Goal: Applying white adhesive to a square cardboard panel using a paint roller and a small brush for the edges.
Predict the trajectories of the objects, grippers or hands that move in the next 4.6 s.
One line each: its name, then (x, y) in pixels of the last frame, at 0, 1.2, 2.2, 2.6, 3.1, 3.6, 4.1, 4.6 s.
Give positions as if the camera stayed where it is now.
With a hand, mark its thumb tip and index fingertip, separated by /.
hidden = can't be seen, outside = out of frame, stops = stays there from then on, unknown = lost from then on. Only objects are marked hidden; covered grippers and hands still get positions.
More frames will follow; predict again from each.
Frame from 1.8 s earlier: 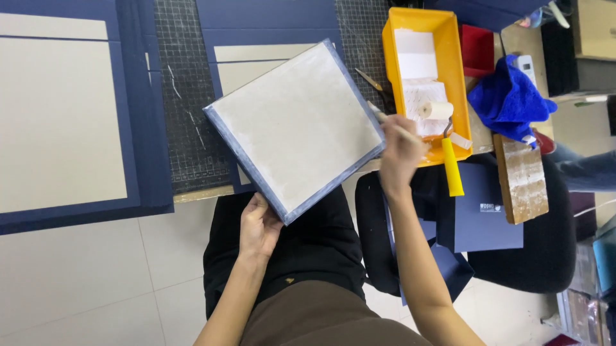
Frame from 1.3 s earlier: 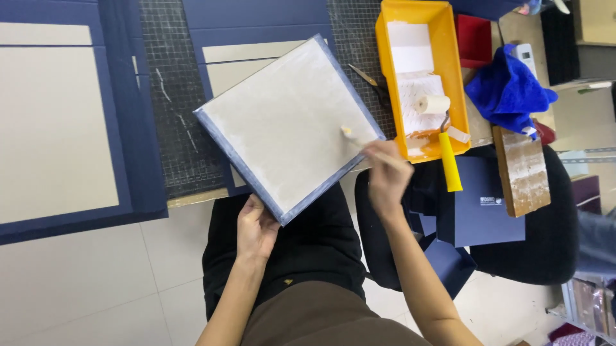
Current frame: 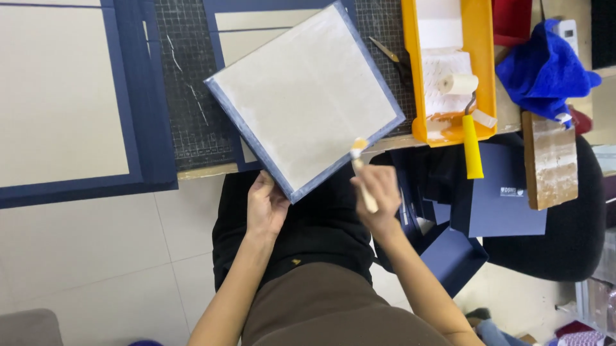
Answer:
small wooden-handled brush: (364, 180) (343, 200) (502, 111) (456, 127) (506, 127) (574, 119) (315, 69) (309, 29)
right hand: (353, 176)/(357, 171) (336, 195)/(333, 197) (497, 101)/(486, 114) (444, 123)/(450, 124) (516, 120)/(508, 131) (591, 144)/(584, 140) (310, 66)/(311, 64) (306, 21)/(304, 24)

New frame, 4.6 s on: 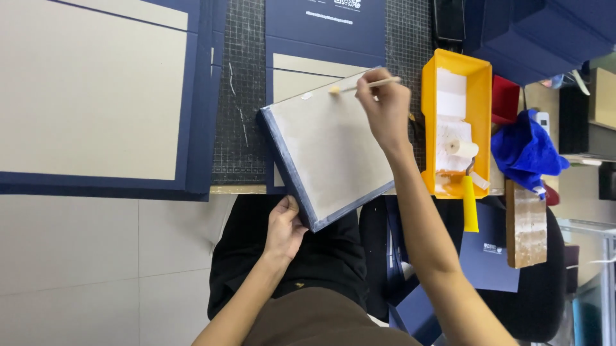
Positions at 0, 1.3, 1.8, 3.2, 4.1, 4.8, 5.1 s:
small wooden-handled brush: (366, 86) (303, 108) (392, 76) (418, 77) (407, 81) (435, 145) (443, 172)
right hand: (364, 79)/(362, 81) (304, 103)/(296, 110) (387, 74)/(381, 80) (413, 73)/(412, 71) (405, 75)/(398, 78) (436, 136)/(428, 144) (445, 164)/(437, 170)

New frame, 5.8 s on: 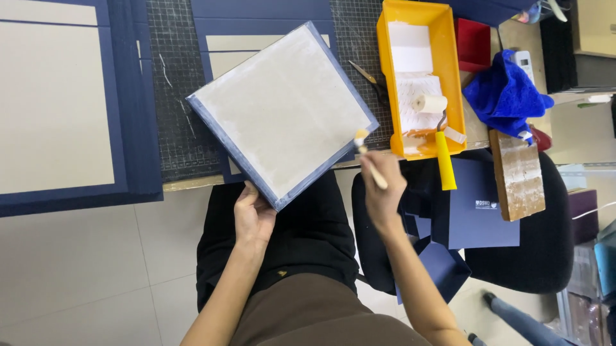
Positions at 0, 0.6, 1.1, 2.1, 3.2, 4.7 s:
square navy box with pale cardboard panel: (285, 113) (284, 110) (284, 109) (279, 116) (278, 116) (272, 116)
small wooden-handled brush: (371, 163) (342, 184) (294, 232) (257, 175) (380, 115) (333, 98)
right hand: (365, 157)/(366, 156) (332, 181)/(334, 176) (285, 231)/(288, 229) (250, 172)/(252, 175) (368, 109)/(365, 117) (331, 89)/(331, 101)

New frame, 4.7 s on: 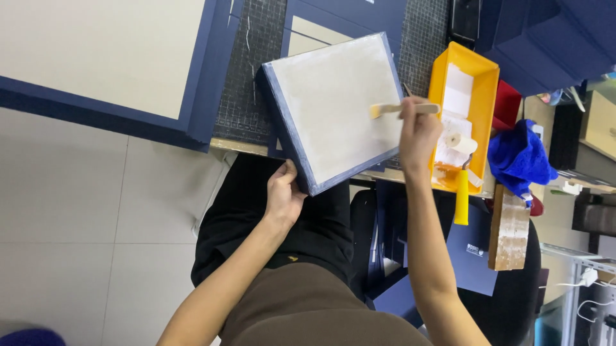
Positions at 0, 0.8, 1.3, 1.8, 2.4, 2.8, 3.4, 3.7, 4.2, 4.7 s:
small wooden-handled brush: (405, 110) (374, 112) (339, 115) (400, 71) (322, 91) (405, 34) (370, 43) (327, 96) (319, 77) (370, 52)
right hand: (407, 100)/(401, 111) (376, 102)/(369, 112) (332, 108)/(329, 112) (403, 61)/(393, 69) (322, 84)/(318, 95) (402, 31)/(394, 35) (361, 49)/(361, 62) (323, 96)/(321, 99) (317, 70)/(308, 83) (370, 41)/(359, 47)

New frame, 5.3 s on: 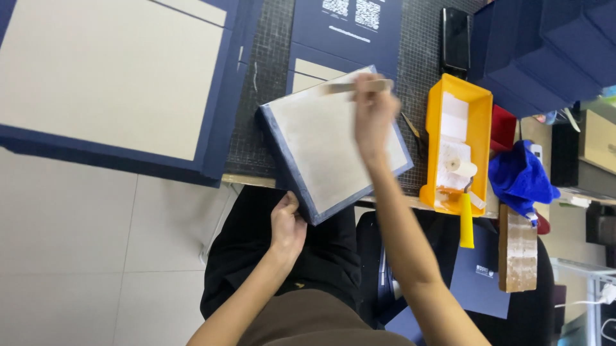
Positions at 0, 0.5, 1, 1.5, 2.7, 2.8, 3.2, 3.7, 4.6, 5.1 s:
small wooden-handled brush: (356, 87) (406, 75) (352, 121) (411, 121) (346, 141) (367, 123) (354, 117) (312, 129) (428, 179) (475, 225)
right hand: (355, 79)/(349, 82) (406, 68)/(401, 77) (360, 122)/(358, 130) (395, 117)/(391, 122) (344, 137)/(343, 143) (362, 122)/(360, 129) (346, 117)/(345, 124) (317, 121)/(318, 125) (432, 177)/(428, 182) (472, 222)/(474, 217)

